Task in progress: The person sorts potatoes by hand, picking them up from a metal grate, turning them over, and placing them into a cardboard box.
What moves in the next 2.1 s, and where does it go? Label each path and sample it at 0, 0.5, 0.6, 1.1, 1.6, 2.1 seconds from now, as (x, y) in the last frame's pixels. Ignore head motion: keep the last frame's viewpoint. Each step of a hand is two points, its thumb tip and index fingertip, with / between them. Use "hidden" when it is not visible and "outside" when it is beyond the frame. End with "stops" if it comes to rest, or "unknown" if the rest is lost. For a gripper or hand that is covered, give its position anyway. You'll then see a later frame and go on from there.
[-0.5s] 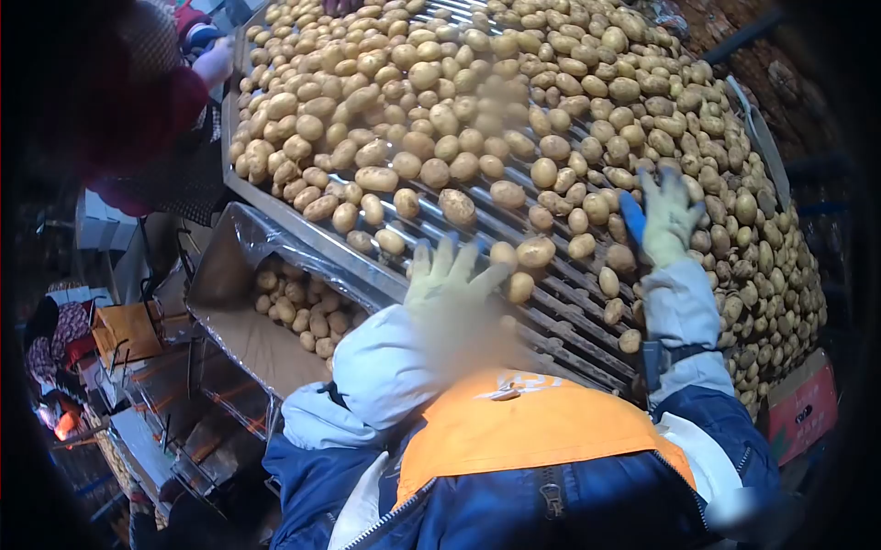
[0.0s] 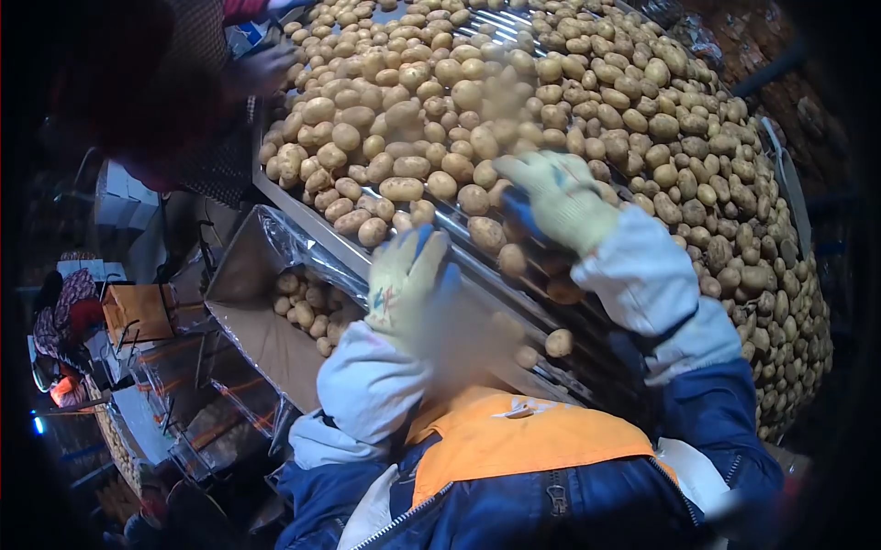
small oval yellow potato: hidden hidden hidden hidden (360, 408) (365, 388)
left hand: (448, 273)/(446, 235) (476, 280)/(470, 257) (456, 274)/(456, 255) (396, 375)/(392, 347) (345, 377)/(359, 357) (343, 353)/(369, 341)
right hand: (511, 192)/(511, 175) (491, 211)/(490, 199) (491, 215)/(493, 199) (503, 230)/(505, 208) (509, 143)/(501, 112) (498, 117)/(492, 89)

